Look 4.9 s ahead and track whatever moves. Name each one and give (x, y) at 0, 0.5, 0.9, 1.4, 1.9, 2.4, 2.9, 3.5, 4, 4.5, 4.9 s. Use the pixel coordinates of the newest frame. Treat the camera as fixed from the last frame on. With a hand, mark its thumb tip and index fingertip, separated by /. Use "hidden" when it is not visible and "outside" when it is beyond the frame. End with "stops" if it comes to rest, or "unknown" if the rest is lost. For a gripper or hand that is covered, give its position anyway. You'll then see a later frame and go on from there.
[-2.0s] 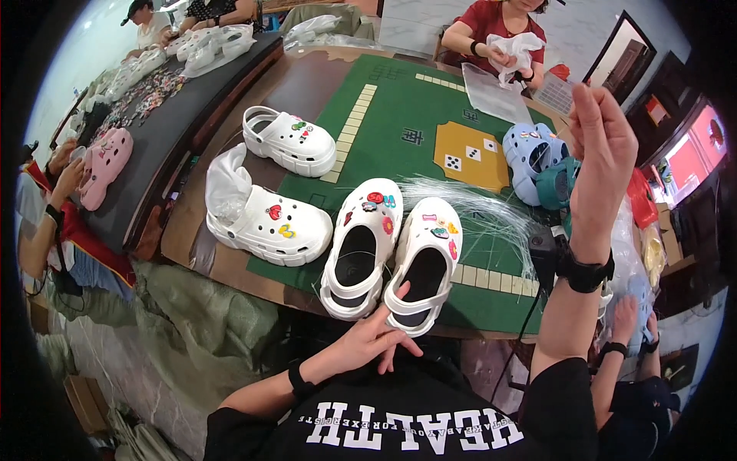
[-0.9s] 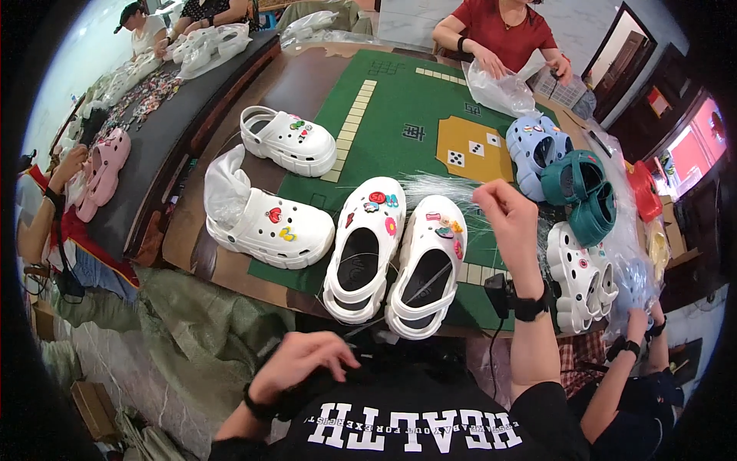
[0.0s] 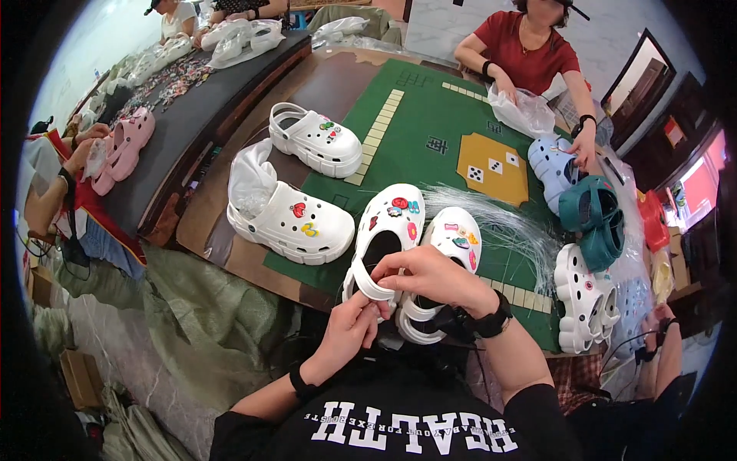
thin clear plastic tie: (378, 288) (391, 272) (429, 289) (381, 265) (400, 301) (403, 306) (401, 303) (408, 296) (414, 296) (413, 299) (415, 303)
left hand: (373, 305)/(385, 308) (330, 297)/(332, 284) (399, 290)/(407, 280) (323, 264)/(330, 261) (383, 298)/(389, 290) (389, 307)/(394, 301) (386, 300)/(388, 288) (386, 289)/(388, 278) (404, 299)/(411, 295) (406, 307)/(406, 296) (407, 311)/(406, 300)
right hand: (384, 283)/(378, 279) (458, 234)/(460, 233) (456, 299)/(459, 288) (533, 360)/(519, 352) (415, 322)/(412, 312) (415, 323)/(412, 311) (413, 317)/(415, 304) (428, 307)/(430, 303) (420, 308)/(422, 298) (418, 312)/(419, 305) (417, 313)/(419, 309)

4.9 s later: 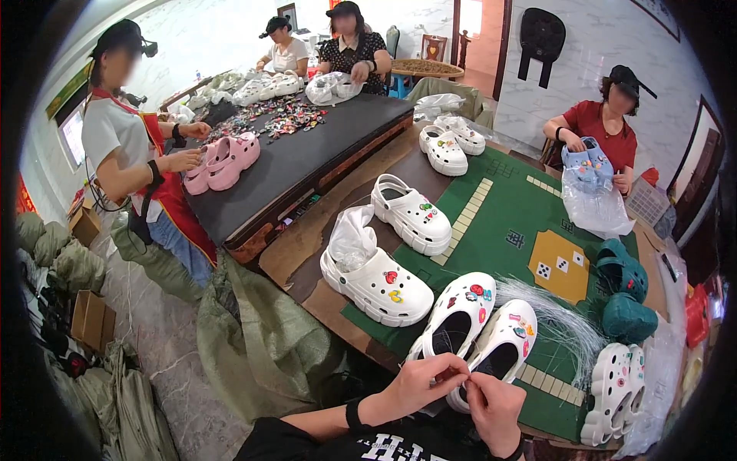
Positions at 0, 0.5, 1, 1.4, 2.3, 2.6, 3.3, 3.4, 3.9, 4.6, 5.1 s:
white clog with red and blue charms: (455, 323) (455, 323) (455, 323) (455, 323) (454, 324) (454, 323) (453, 325) (453, 325) (441, 333) (456, 333) (456, 333)
thin clear plastic tie: (470, 375) (470, 375) (469, 371) (462, 378) (453, 377) hidden hidden hidden hidden (471, 370) (471, 366)
left hand: (461, 380)/(463, 370) (464, 380)/(463, 372) (463, 377)/(462, 367) (445, 371)/(443, 364) (429, 390)/(433, 377) (434, 389)/(454, 360) (432, 391)/(453, 359) (434, 389)/(454, 359) (419, 396)/(439, 371) (444, 365)/(454, 344) (437, 359)/(439, 355)
right hand: (469, 383)/(472, 380) (469, 385)/(471, 383) (470, 379)/(474, 376) (468, 388)/(477, 379) (450, 412)/(461, 379) (456, 405)/(463, 378) (463, 407)/(463, 381) (462, 407)/(460, 382) (461, 410)/(460, 384) (493, 386)/(498, 371) (495, 379)/(503, 366)

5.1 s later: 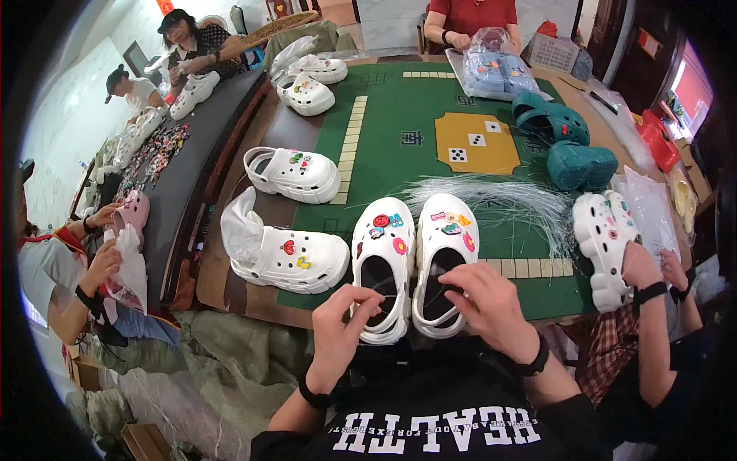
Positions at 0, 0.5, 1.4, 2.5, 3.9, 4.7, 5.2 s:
white clog with red and blue charms: (383, 269) (383, 269) (380, 264) (399, 287) (399, 284) (388, 293) (388, 293)
white clog with pink and yellow charms: (444, 264) (444, 264) (446, 254) (456, 250) (448, 254) (453, 260) (452, 262)
crumpled translucent plastic bag: (241, 228) (241, 228) (241, 228) (241, 228) (227, 221) (285, 192) (264, 193)
clear plastic bag: hidden (187, 194) (187, 194) (187, 194) (187, 194) (187, 194) (206, 208)
thin clear plastic tie: (415, 297) (428, 277) (393, 349) (439, 359) stops
left hand: (376, 306)/(376, 301) (386, 281)/(389, 275) (355, 289)/(355, 276) (376, 305)/(364, 279) (196, 225)/(195, 215) (259, 191)/(257, 177) (234, 217)/(229, 207)
right hand: (450, 298)/(448, 283) (470, 279)/(463, 262) (393, 310)/(404, 299) (441, 314)/(437, 302) (424, 315)/(424, 305) (466, 314)/(463, 301) (427, 280)/(412, 260)

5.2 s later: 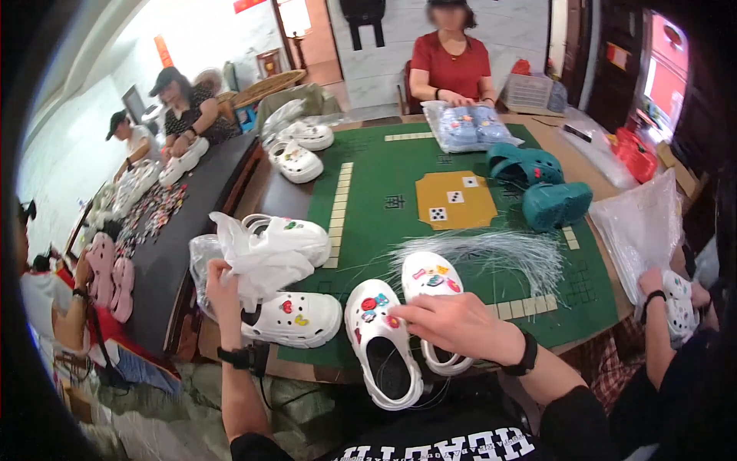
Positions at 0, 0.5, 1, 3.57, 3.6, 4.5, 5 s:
crumpled translucent plastic bag: (263, 256) (380, 259) (509, 166) (443, 222) stops
clear plastic bag: (208, 267) (314, 218) (453, 136) (323, 204) stops
thin clear plastic tie: (431, 395) (431, 395) (431, 395) (418, 374) (420, 375) (443, 382) (414, 379)
left hand: (235, 277)/(231, 268) (364, 328)/(362, 295) (282, 334)/(281, 321) (380, 367)/(383, 355) (381, 367)/(385, 356) (419, 384)/(417, 375) (377, 389)/(372, 382)
right hand: (412, 331)/(398, 315) (420, 266)/(407, 253) (528, 157)/(542, 126) (471, 358)/(465, 347) (474, 354)/(471, 345) (463, 352)/(462, 344) (457, 363)/(456, 353)

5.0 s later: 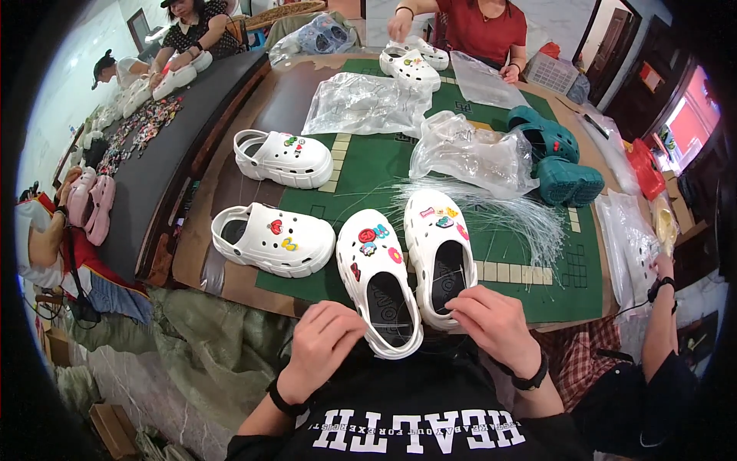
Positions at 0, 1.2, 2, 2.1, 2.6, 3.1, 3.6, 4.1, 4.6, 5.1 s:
white clog with red and blue charms: (379, 281) (379, 281) (371, 281) (379, 280) (391, 286) (395, 287) (434, 292) (435, 289) (474, 164) (500, 162)
white clog with pink and yellow charms: (440, 258) (440, 258) (439, 248) (446, 250) (451, 247) (449, 244) (466, 237) (465, 230) (481, 112) (516, 131)
thin clear plastic tie: (409, 327) (418, 341) (430, 350) (438, 345) (415, 312) (418, 320) hidden hidden hidden hidden
left hand: (365, 334)/(361, 325) (377, 323)/(378, 316) (392, 309)/(391, 305) (401, 306)/(402, 296) (377, 301)/(365, 272) (351, 308)/(347, 280) (356, 309)/(361, 297) (365, 308)/(371, 297) (363, 297)/(368, 292) (345, 284)/(352, 279)
right hand: (454, 317)/(456, 305) (440, 295)/(436, 283) (436, 306)/(422, 284) (446, 302)/(434, 281) (426, 312)/(435, 299) (428, 294)/(432, 271) (461, 293)/(478, 242) (469, 283)/(478, 272) (497, 143)/(499, 135) (527, 153)/(528, 150)

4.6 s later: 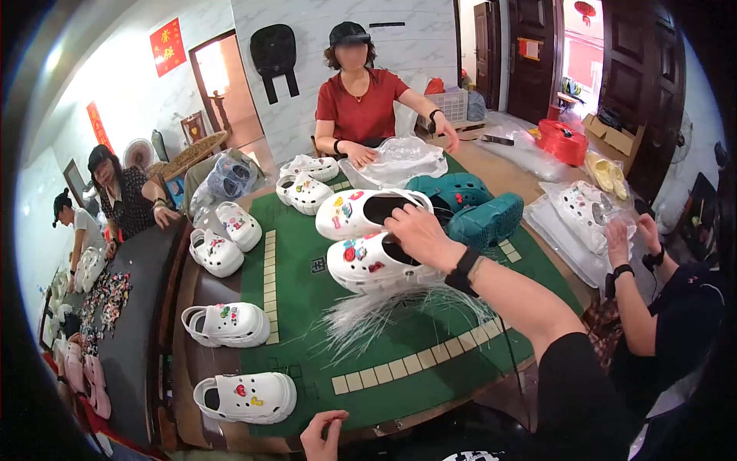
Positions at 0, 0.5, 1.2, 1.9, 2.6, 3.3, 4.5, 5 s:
white clog with red and blue charms: (386, 265) (417, 239) (429, 236) stops
white clog with pink and yellow charms: (371, 214) (419, 203) (430, 201) stops
white clog with heart and yellow charms: (245, 398) (245, 398) (254, 397) (239, 368) (265, 354) (313, 367) (344, 377) (343, 370)
white clog with green charms: (227, 325) (227, 325) (227, 325) (234, 320) (248, 329) (277, 358) (300, 383) (298, 380)
left hand: (337, 420)/(341, 415) (316, 417)/(321, 410) (218, 385)/(218, 373) (208, 353)/(209, 331) (263, 343)/(258, 324) (278, 386)/(274, 380) (277, 429)/(266, 415) (336, 438)/(336, 427)
right hand: (397, 236)/(394, 229) (437, 218)/(437, 215) (445, 374)/(435, 356) (435, 382)/(432, 364) (428, 380)/(425, 362) (428, 382)/(426, 366) (425, 319)/(425, 314) (344, 399)/(341, 391)

